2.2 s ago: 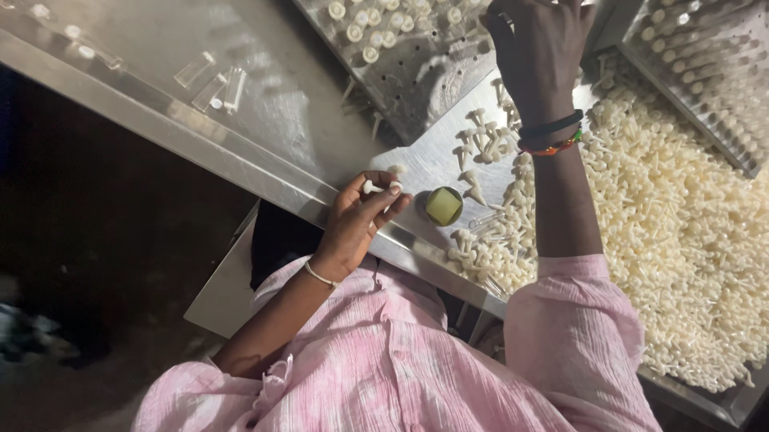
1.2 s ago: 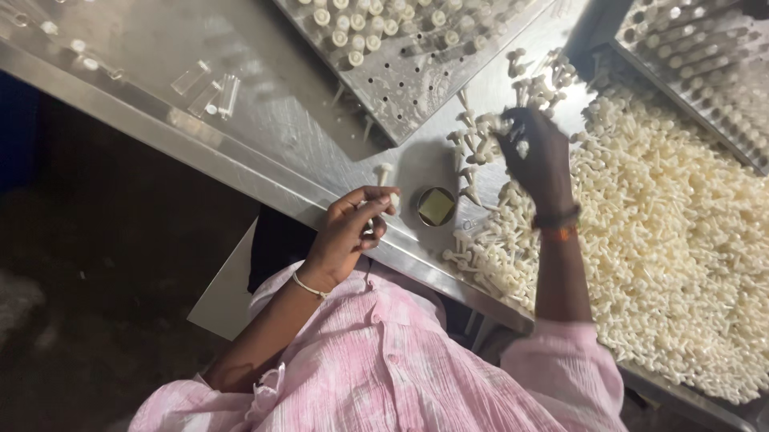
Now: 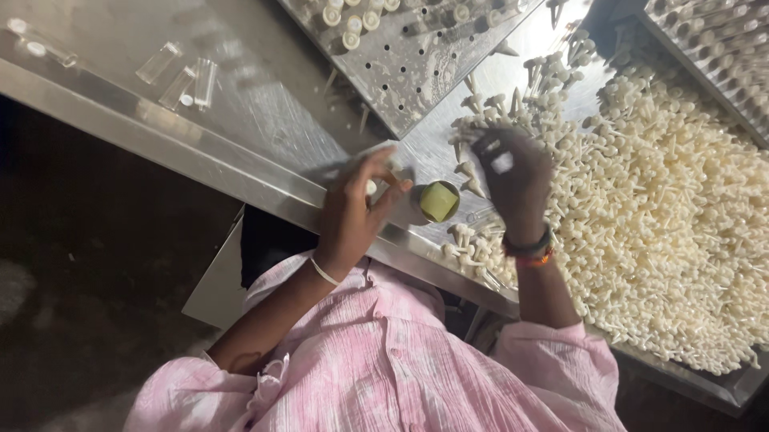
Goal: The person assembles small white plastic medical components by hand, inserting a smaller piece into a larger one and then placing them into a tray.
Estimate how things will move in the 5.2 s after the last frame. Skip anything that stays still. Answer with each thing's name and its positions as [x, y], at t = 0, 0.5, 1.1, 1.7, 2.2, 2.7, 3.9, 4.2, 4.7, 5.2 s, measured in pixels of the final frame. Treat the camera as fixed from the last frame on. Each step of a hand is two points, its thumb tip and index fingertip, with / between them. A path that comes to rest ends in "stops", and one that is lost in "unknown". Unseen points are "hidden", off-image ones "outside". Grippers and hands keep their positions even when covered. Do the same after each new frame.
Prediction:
white plastic spike: [395, 166] [386, 165] [423, 176] [447, 195] hidden hidden hidden hidden hidden hidden
white plastic spike: [370, 187] [373, 189] [376, 192] [375, 207] [389, 213] [402, 219] [406, 192] [407, 200] [417, 207] hidden
white plastic spike: hidden hidden hidden hidden hidden [401, 195] hidden hidden hidden [363, 170]
left hand: [405, 187]/[395, 160] [389, 173]/[383, 161] [409, 192]/[416, 173] [408, 208]/[419, 197] [392, 186]/[404, 175] [401, 208]/[401, 174] [399, 196]/[407, 186] [396, 201]/[405, 196] [398, 211]/[398, 207] [374, 178]/[368, 151]
right hand: [470, 148]/[474, 145] [503, 63]/[516, 42] [471, 211]/[473, 194] [449, 211]/[450, 194] [478, 116]/[476, 98] [485, 30]/[478, 13] [457, 210]/[461, 196] [446, 214]/[448, 195] [445, 216]/[438, 200] [505, 129]/[499, 96]

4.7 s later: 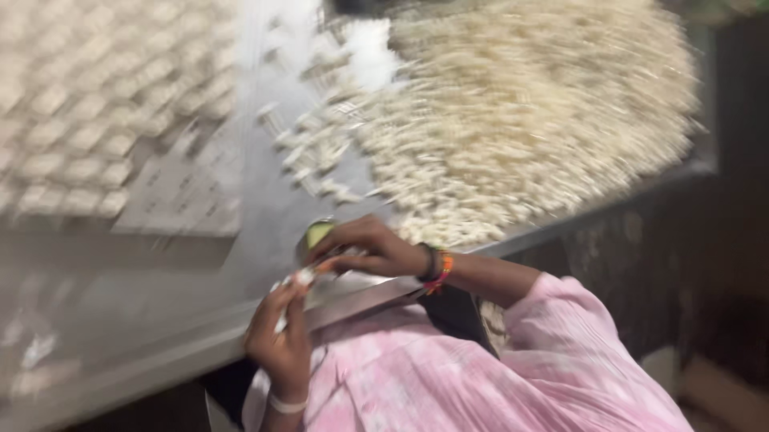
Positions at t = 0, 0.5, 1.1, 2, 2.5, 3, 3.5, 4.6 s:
white plastic spike: hidden [253, 276] [269, 285] [288, 267] [297, 271] [298, 263] [325, 243] [409, 181]
left hand: [298, 288]/[296, 285] [264, 276]/[247, 256] [273, 285]/[283, 274] [280, 281]/[287, 262] [286, 284]/[291, 268] [290, 274]/[295, 260] [314, 254]/[318, 240] [400, 185]/[401, 174]
right hand: [327, 267]/[313, 259] [309, 164]/[276, 150] [270, 84]/[260, 62] [338, 260]/[324, 247] [317, 263]/[301, 255] [328, 224]/[315, 229] [365, 191]/[350, 183] [416, 191]/[404, 179]

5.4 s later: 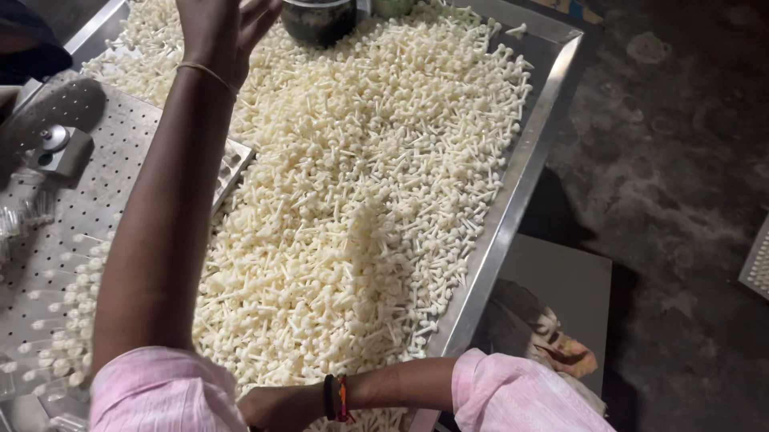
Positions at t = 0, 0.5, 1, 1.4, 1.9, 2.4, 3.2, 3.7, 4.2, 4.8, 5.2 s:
handful of white plastic spikes: hidden hidden [216, 293] outside outside outside outside outside outside outside outside
left hand: outside [323, 287]/[306, 235] [205, 284]/[215, 269] outside outside outside outside outside outside outside outside

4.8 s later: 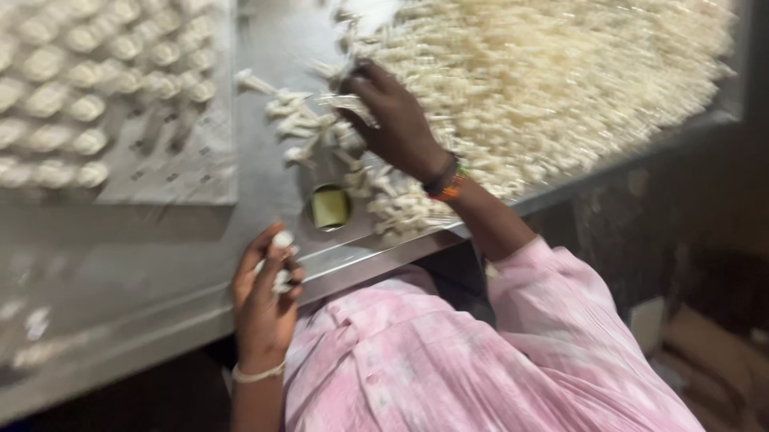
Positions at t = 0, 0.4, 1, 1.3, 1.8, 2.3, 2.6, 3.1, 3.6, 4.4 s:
handful of white plastic spikes: [280, 277] [279, 284] [276, 277] [271, 280] [281, 278] [293, 280] [291, 289] [271, 278] [274, 277] [281, 284]
white plastic spike: [282, 240] [295, 248] [307, 248] hidden hidden hidden hidden hidden hidden hidden
white plastic spike: hidden hidden hidden hidden hidden hidden [279, 257] [289, 246] [299, 244] [312, 250]
left hand: [275, 248]/[279, 228] [286, 260]/[292, 238] [300, 260]/[307, 245] [283, 260]/[280, 238] [270, 263]/[272, 240] [281, 261]/[284, 235] [287, 263]/[284, 245] [286, 258]/[286, 232] [293, 254]/[299, 234] [300, 263]/[307, 247]
right hand: [343, 113]/[347, 93] [342, 225]/[325, 205] [326, 243]/[321, 238] [305, 201]/[296, 194] [173, 129]/[161, 129] [146, 131]/[117, 125] [108, 113]/[88, 92] [363, 123]/[355, 115] [368, 126]/[362, 117] [339, 237]/[330, 226]

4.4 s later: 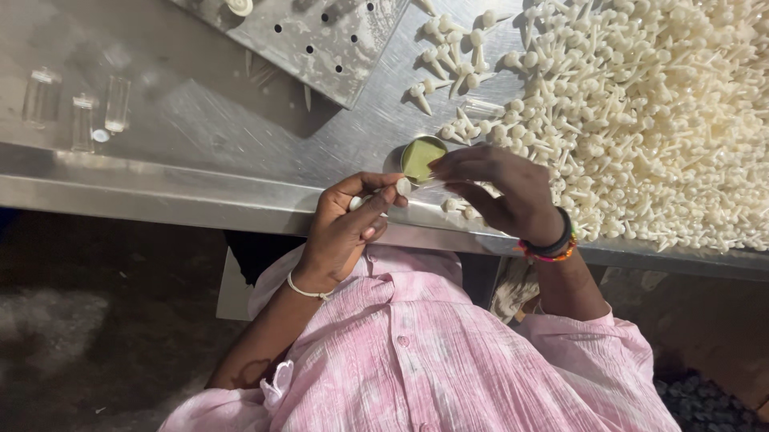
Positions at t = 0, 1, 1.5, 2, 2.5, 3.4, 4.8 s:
handful of white plastic spikes: [357, 204] [339, 178] hidden hidden hidden hidden hidden
white plastic spike: hidden [340, 165] [379, 174] [394, 184] [388, 156] hidden hidden
left hand: [387, 193]/[397, 181] [345, 180]/[347, 152] [372, 184]/[379, 165] [378, 190]/[389, 181] [376, 181]/[375, 159] [72, 208]/[82, 205] [369, 176]/[376, 165]

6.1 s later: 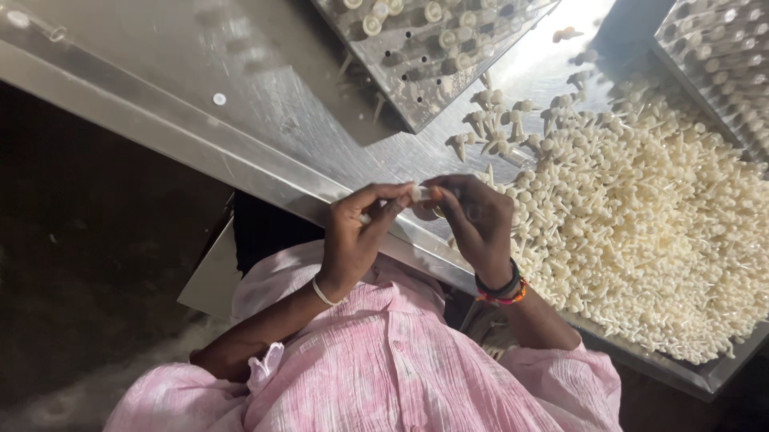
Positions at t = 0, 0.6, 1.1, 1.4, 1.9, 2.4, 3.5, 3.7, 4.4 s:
handful of white plastic spikes: [364, 218] [367, 190] hidden hidden hidden hidden hidden hidden hidden
white plastic spike: hidden hidden [410, 189] [428, 198] [427, 203] [420, 207] hidden hidden hidden
left hand: [405, 200]/[412, 186] [382, 195]/[368, 161] [409, 201]/[415, 175] [414, 206]/[423, 189] [410, 209]/[418, 197] [405, 212]/[412, 199] outside outside outside
right hand: [437, 193]/[437, 182] [415, 52]/[437, 9] [477, 212]/[458, 187] [468, 212]/[469, 195] [447, 228]/[450, 220] [446, 214]/[450, 200] [429, 68]/[418, 56] [431, 93]/[423, 76] [554, 127]/[556, 122]

